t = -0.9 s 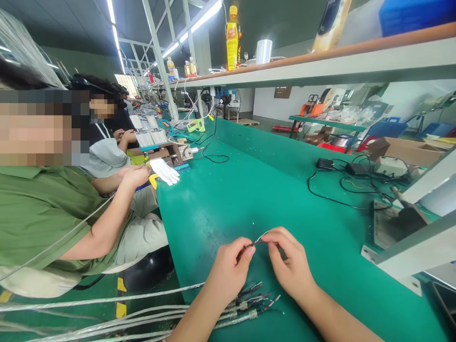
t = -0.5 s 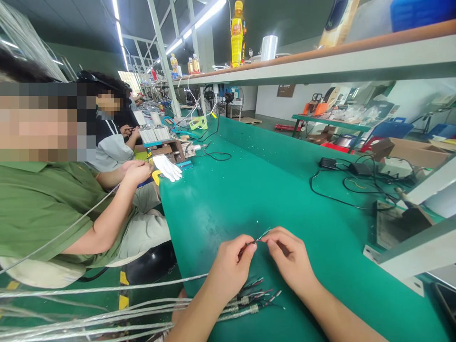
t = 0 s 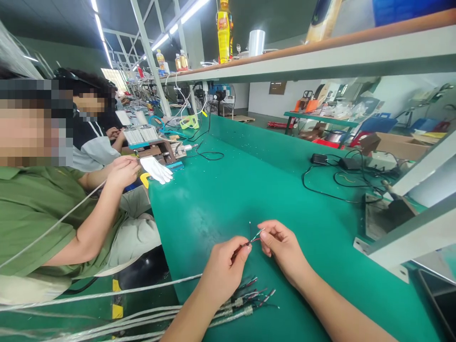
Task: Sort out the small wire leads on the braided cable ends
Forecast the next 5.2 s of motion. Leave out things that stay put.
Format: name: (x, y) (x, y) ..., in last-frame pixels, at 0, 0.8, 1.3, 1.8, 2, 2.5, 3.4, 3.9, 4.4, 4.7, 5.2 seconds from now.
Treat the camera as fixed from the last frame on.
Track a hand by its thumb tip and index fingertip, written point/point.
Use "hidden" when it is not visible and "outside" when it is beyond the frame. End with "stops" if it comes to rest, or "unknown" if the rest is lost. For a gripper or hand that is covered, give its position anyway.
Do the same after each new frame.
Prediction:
braided silver cable with small wire leads: (250, 241) (250, 246) (250, 244) (251, 244) (250, 244) (252, 249) (252, 251) (251, 252) (253, 249) stops
left hand: (250, 246)/(251, 254) (245, 247)/(248, 259) (245, 247)/(251, 258) (245, 246)/(250, 256) (244, 247)/(250, 256) (246, 251)/(250, 263) (246, 252)/(248, 265) (247, 254)/(250, 266) (246, 252)/(250, 264) stops
right hand: (261, 232)/(259, 230) (255, 249)/(259, 247) (263, 237)/(260, 239) (260, 237)/(260, 235) (259, 242)/(258, 238) (258, 248)/(259, 245) (257, 248)/(262, 246) (254, 251)/(258, 252) (261, 242)/(273, 244) (266, 238)/(277, 240) (268, 234)/(282, 237)

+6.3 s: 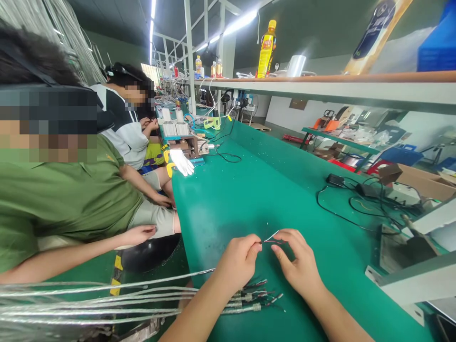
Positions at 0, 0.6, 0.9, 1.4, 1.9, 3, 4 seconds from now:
right hand: (276, 247)/(274, 240) (280, 244)/(276, 242) (283, 243)/(278, 241) (284, 252)/(276, 247) (281, 248)/(279, 246) (279, 246)/(275, 244) (273, 251)/(273, 247)

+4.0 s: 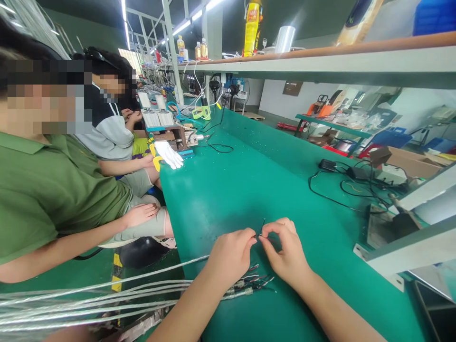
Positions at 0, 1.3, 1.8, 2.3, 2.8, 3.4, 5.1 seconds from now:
braided silver cable with small wire leads: (257, 236) (252, 231) (250, 228) (251, 231) (257, 236) (254, 235) (256, 231)
left hand: (251, 240)/(254, 246) (249, 233)/(252, 241) (248, 229)/(250, 238) (249, 232)/(253, 243) (255, 237)/(257, 250) (251, 235)/(254, 247) (259, 233)/(258, 233)
right hand: (265, 238)/(264, 234) (269, 232)/(269, 231) (270, 238)/(266, 237) (269, 231)/(267, 230) (267, 239)/(273, 241) (293, 220)/(306, 226) unknown

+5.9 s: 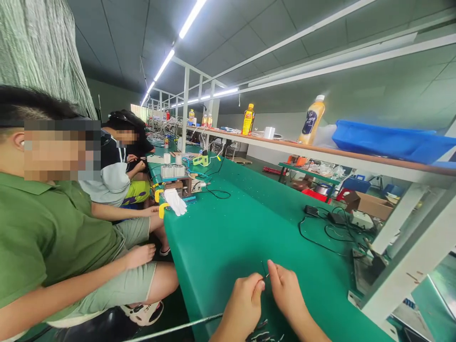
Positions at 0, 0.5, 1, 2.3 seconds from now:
right hand: (267, 262)/(275, 286) (274, 256)/(284, 279) (275, 258)/(277, 282) (280, 262)/(275, 272)

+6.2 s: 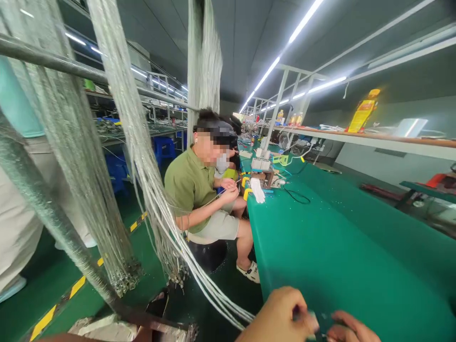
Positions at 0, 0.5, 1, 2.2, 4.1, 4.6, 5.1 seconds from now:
braided silver cable with small wire leads: (316, 333) (323, 302) (325, 318) (323, 310) (332, 318) (329, 314) (329, 314)
left hand: (313, 319)/(308, 320) (307, 296)/(309, 297) (320, 318)/(328, 325) (321, 310)/(312, 308) (327, 322)/(328, 322) (327, 317)/(325, 332) (325, 316)/(326, 331)

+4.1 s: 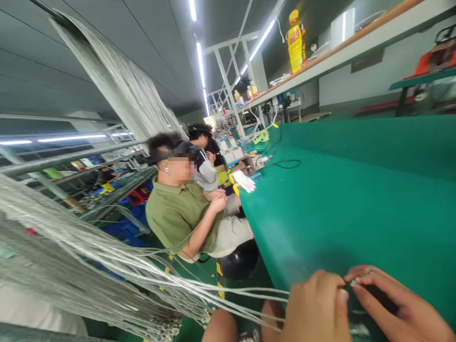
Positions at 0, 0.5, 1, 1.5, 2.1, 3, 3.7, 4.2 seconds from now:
left hand: (339, 294)/(345, 289) (339, 287)/(344, 303) (337, 287)/(345, 301) (340, 290)/(345, 296) (344, 292)/(349, 298) (338, 287)/(346, 301) (351, 291)/(358, 298) (350, 284)/(356, 305)
right hand: (346, 286)/(347, 284) (351, 283)/(348, 289) (350, 282)/(348, 289) (357, 285)/(351, 290) (362, 286)/(355, 287) (355, 278)/(354, 286) (355, 279)/(361, 292) (355, 278)/(360, 290)

